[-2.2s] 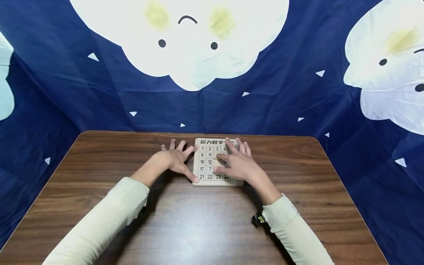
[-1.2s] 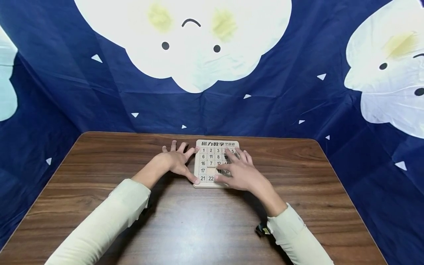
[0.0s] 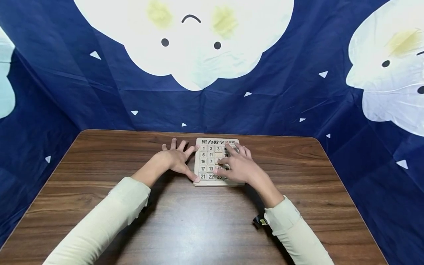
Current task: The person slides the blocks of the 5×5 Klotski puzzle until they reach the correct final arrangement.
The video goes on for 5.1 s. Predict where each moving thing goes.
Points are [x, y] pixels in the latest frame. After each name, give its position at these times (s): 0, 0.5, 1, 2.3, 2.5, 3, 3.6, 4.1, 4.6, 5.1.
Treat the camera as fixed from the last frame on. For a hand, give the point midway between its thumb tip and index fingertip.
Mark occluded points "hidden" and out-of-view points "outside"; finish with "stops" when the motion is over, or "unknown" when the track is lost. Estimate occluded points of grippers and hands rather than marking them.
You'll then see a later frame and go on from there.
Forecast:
number 8 tile: [219, 161] [219, 161] [218, 157] [219, 156] [219, 155] [219, 155] [227, 155] hidden hidden hidden
number 14 tile: hidden hidden hidden hidden [227, 163] [219, 162] [219, 162] [219, 162] [219, 162] [211, 162]
number 11 tile: [211, 155] [211, 155] [211, 155] [211, 155] [211, 155] [211, 155] [211, 155] [219, 156] stops
right hand: [210, 167] [205, 161] [210, 162] [216, 160] [220, 164] [220, 162] [219, 160] [213, 163] stops

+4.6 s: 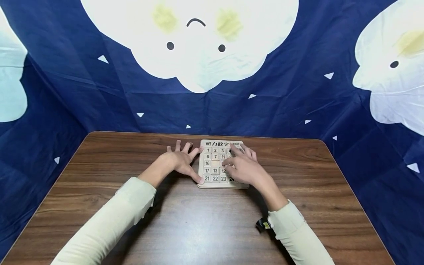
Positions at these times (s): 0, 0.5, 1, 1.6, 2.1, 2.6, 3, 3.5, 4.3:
right hand: [217, 166] [218, 163] [224, 163] [230, 163] [238, 162] [225, 169] [236, 173] [231, 175] [218, 176]

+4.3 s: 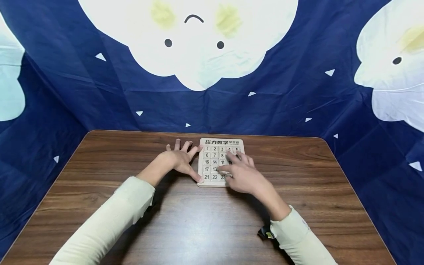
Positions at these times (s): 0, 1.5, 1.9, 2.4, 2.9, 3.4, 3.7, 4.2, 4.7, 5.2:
number 13 tile: [215, 169] [223, 169] [223, 162] hidden hidden hidden hidden [223, 163] stops
number 11 tile: [223, 162] [223, 162] [223, 162] [223, 162] [217, 162] [215, 162] [207, 162] stops
number 17 tile: [207, 169] [207, 169] [207, 169] [207, 169] [210, 170] [217, 171] stops
right hand: [217, 175] [220, 172] [214, 170] [208, 174] [205, 169] [207, 171] [208, 173] [221, 174] [222, 174] [212, 175]

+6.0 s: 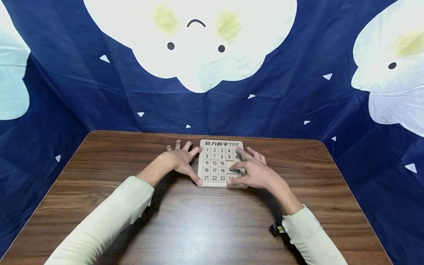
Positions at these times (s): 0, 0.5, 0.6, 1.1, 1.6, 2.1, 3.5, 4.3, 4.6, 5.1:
number 12 tile: [231, 170] [228, 163] [228, 163] [228, 163] [228, 163] [228, 163] [228, 163] [223, 163] [216, 163] [215, 163]
number 13 tile: [214, 163] [214, 163] [214, 163] [214, 163] [215, 170] [215, 170] [217, 170] [224, 163] stops
number 14 tile: [223, 171] [231, 170] [232, 164] stops
right hand: [224, 176] [223, 178] [218, 177] [215, 174] [211, 179] [213, 172] [212, 178] [213, 172] [210, 174] [224, 171]

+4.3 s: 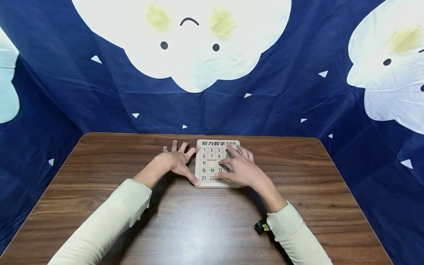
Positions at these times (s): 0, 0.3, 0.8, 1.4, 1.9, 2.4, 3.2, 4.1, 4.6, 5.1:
right hand: [210, 172] [207, 175] [221, 171] [232, 178] [228, 178] [208, 179] [214, 180] [232, 184] [227, 182] [223, 187]

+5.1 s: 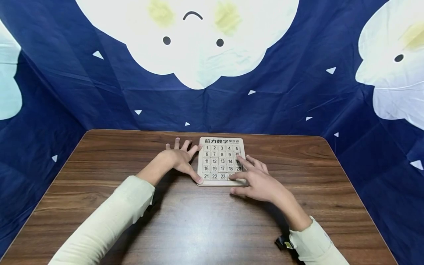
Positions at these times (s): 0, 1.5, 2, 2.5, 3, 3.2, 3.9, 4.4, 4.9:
number 19 tile: [215, 169] [215, 169] [215, 169] [215, 176] [215, 176] [215, 176] [215, 176] [223, 177] hidden
number 22 tile: [215, 176] [215, 176] [215, 176] [215, 176] [222, 176] [221, 171] stops
number 21 tile: [206, 176] [206, 176] [206, 176] [206, 176] [206, 176] [206, 176] [206, 176] [206, 176] [215, 176]
right hand: [226, 186] [215, 185] [211, 179] [216, 178] [217, 183] [217, 181] [211, 185] [216, 185] [211, 184]

